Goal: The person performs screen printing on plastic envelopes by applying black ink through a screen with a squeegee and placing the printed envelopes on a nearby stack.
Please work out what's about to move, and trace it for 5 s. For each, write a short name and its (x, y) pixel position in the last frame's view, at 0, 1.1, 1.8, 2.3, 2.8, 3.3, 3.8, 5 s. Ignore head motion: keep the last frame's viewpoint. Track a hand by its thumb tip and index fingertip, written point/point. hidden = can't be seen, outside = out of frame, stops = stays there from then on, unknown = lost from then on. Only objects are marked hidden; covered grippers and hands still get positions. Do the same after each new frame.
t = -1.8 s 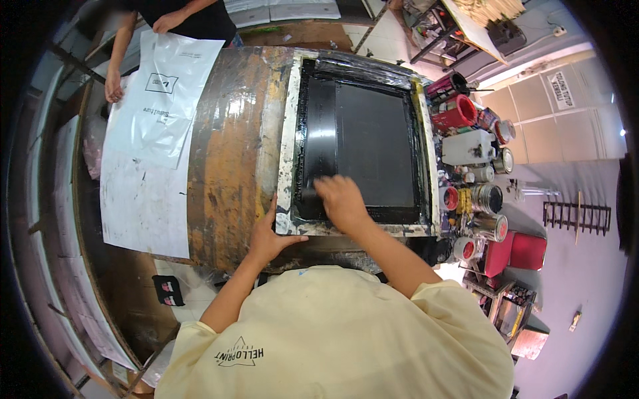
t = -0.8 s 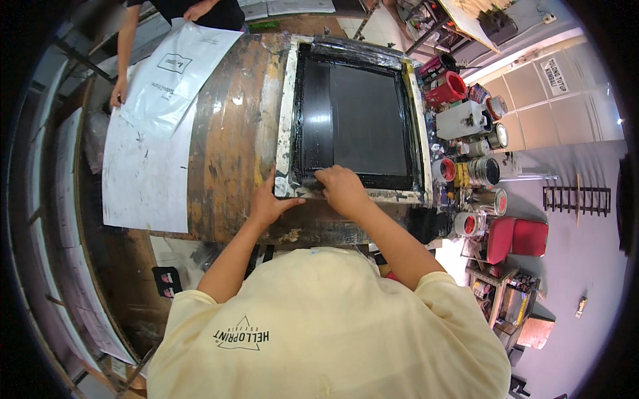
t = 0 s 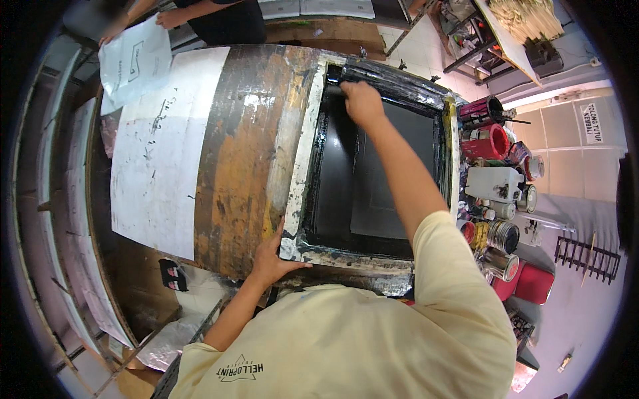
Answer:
small black squeegee: (341, 88) (329, 230) (331, 137) (342, 94) (334, 232) (352, 221) (379, 168) (385, 149)
wooden screen printing frame: (373, 165) (373, 165) (373, 165) (373, 165) (373, 165) (403, 160) (426, 143) (428, 141)
left hand: (308, 267)/(283, 216) (309, 252)/(287, 207) (306, 259)/(287, 214) (306, 260)/(286, 215) (309, 255)/(290, 212) (316, 234)/(285, 177) (295, 227)/(293, 216) (296, 228)/(294, 220)
right hand: (350, 97)/(343, 90) (330, 242)/(324, 226) (340, 144)/(333, 132) (353, 104)/(345, 93) (340, 245)/(335, 228) (343, 233)/(361, 213) (367, 178)/(396, 164) (372, 158)/(408, 138)

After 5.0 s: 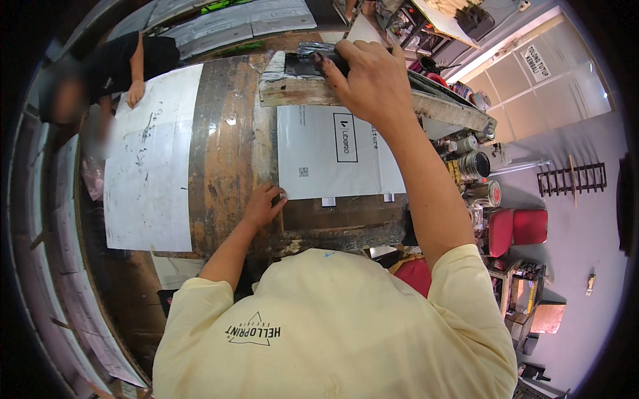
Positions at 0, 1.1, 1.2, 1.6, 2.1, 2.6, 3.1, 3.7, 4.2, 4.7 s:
small black squeegee: (329, 62) (351, 64) (352, 64) (352, 61) (354, 60) (351, 61) (345, 61) (338, 60) (332, 61) (330, 61)
wooden screen printing frame: (371, 88) (364, 79) (364, 77) (363, 73) (365, 71) (365, 70) (372, 80) (373, 83) stops
left hand: (283, 200)/(281, 194) (287, 200)/(286, 195) (287, 200)/(286, 195) (289, 199)/(288, 194) (289, 197)/(289, 194) (289, 195)/(288, 193) (286, 193)/(285, 191) (284, 192)/(282, 191) (283, 193)/(280, 190) (288, 186)/(285, 185)
right hand: (322, 65)/(342, 55) (339, 64)/(351, 52) (340, 64)/(351, 51) (344, 61)/(353, 47) (345, 60)/(352, 47) (343, 59)/(351, 50) (333, 63)/(349, 56) (324, 64)/(343, 55) stops

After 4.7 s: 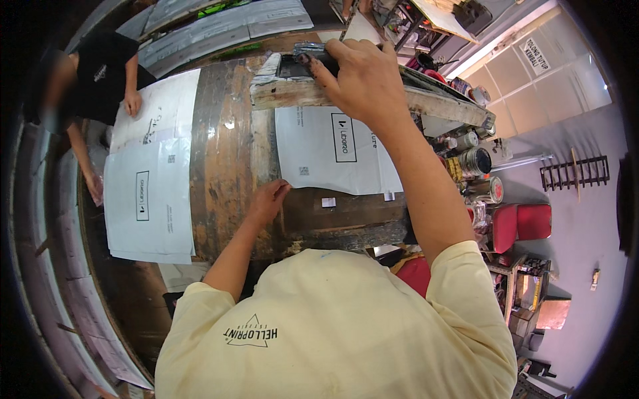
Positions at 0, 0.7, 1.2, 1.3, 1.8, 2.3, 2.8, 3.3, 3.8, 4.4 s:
small black squeegee: (321, 62) (324, 61) (334, 62) (336, 62) (346, 68) (345, 70) (341, 69) (333, 82) (332, 140) (401, 112)
wooden screen printing frame: (367, 85) (363, 82) (354, 84) (351, 83) (334, 80) (331, 75) (341, 76) (368, 96) (356, 113) (355, 90)
white plastic envelope with Subculture print: (339, 142) (315, 145) (267, 166) (259, 167) (237, 168) (232, 165) (177, 89) stops
left hand: (288, 188)/(285, 186) (241, 183)/(242, 177) (180, 183)/(183, 176) (172, 182)/(174, 174) (152, 162)/(155, 154) (144, 155)/(140, 152) (286, 238)/(283, 234) (300, 189)/(282, 142) (312, 170)/(318, 122) (337, 155)/(344, 93)
right hand: (312, 65)/(332, 57) (313, 64)/(332, 54) (324, 65)/(339, 54) (325, 64)/(340, 53) (336, 71)/(347, 54) (341, 75)/(348, 54) (334, 71)/(346, 54) (325, 88)/(338, 79) (334, 152)/(334, 128) (399, 119)/(407, 101)

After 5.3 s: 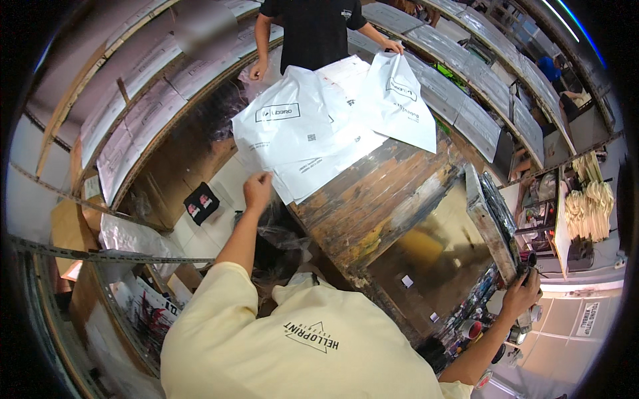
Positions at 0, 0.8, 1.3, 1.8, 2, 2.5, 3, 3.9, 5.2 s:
stack of white plastic envelopes: (315, 165) (315, 165) (315, 165) (315, 165) (315, 165) (307, 131) (306, 122) (307, 129) (310, 136)
white plastic envelope with logo: (282, 120) (285, 121) (289, 113) (299, 125) (302, 130) (299, 131) (299, 132) (301, 132) (292, 140)
left hand: (270, 173)/(266, 176) (245, 157)/(245, 160) (255, 128)/(252, 126) (303, 179)/(295, 180) (306, 186)/(301, 185) (269, 149)/(248, 170) (270, 146)/(257, 148) (274, 149)/(260, 144) (267, 113)/(274, 103)

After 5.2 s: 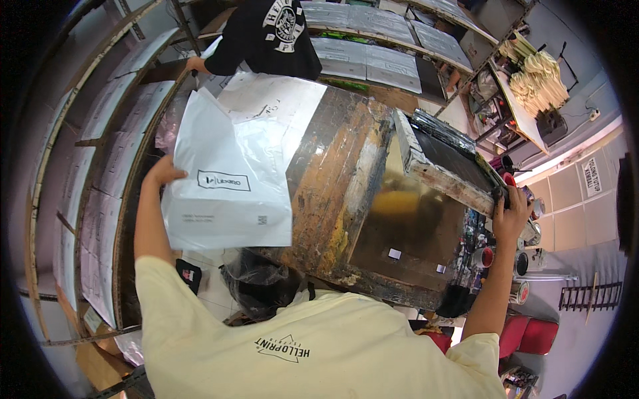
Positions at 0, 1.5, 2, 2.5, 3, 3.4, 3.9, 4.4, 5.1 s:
small black squeegee: (503, 197) (509, 190) (506, 164) (516, 148) (519, 152) (519, 156) (512, 147) stops
wooden screen printing frame: (451, 165) (464, 169) (482, 168) (495, 158) (496, 154) (474, 149) (465, 135) (487, 148) (477, 145)
stack of white plastic envelopes: (226, 182) (306, 160) (312, 162) stops
white plastic envelope with logo: (224, 182) (303, 157) (299, 155) (402, 193) (425, 207) (423, 204) (418, 203) (421, 205) (425, 206)
left hand: (184, 177)/(186, 163) (332, 208)/(335, 186) (318, 172)/(321, 174) (430, 242)/(433, 224) (425, 250)/(430, 235) (427, 257)/(434, 238) (424, 290)/(429, 256) (420, 291)/(424, 258) (418, 237)/(416, 219)
right hand: (500, 197)/(508, 184) (503, 192)/(512, 181) (504, 166)/(513, 157) (513, 148)/(520, 144) (518, 145)/(523, 140) (516, 154)/(523, 149) (511, 144)/(516, 138) stops

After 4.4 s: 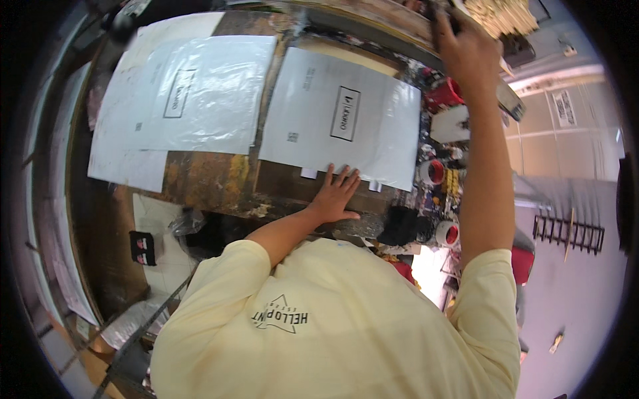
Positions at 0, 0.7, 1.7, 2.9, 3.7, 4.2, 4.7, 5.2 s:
wooden screen printing frame: (404, 25) (386, 23) (405, 34) (389, 21) (398, 28) (406, 36) (408, 27) (398, 28)
white plastic envelope with logo: (194, 95) (194, 95) (278, 103) (345, 112) (354, 115) (354, 115) hidden hidden
white plastic envelope with logo: hidden hidden (197, 73) (197, 73) (208, 69) (334, 109) (355, 108) (355, 116)
left hand: (358, 218)/(358, 178) (341, 154)/(337, 133) (339, 137)/(340, 127) (324, 136)/(316, 115) (210, 91)/(218, 94) (376, 158)/(372, 145) (369, 171)/(371, 148) (379, 181)/(380, 158)
right hand: (433, 10)/(450, 8) (434, 15)/(449, 11) (431, 19)/(448, 17) (438, 21)/(454, 19) (440, 23)/(453, 19) (434, 24)/(449, 25) (440, 13)/(453, 24) (443, 16)/(450, 30)

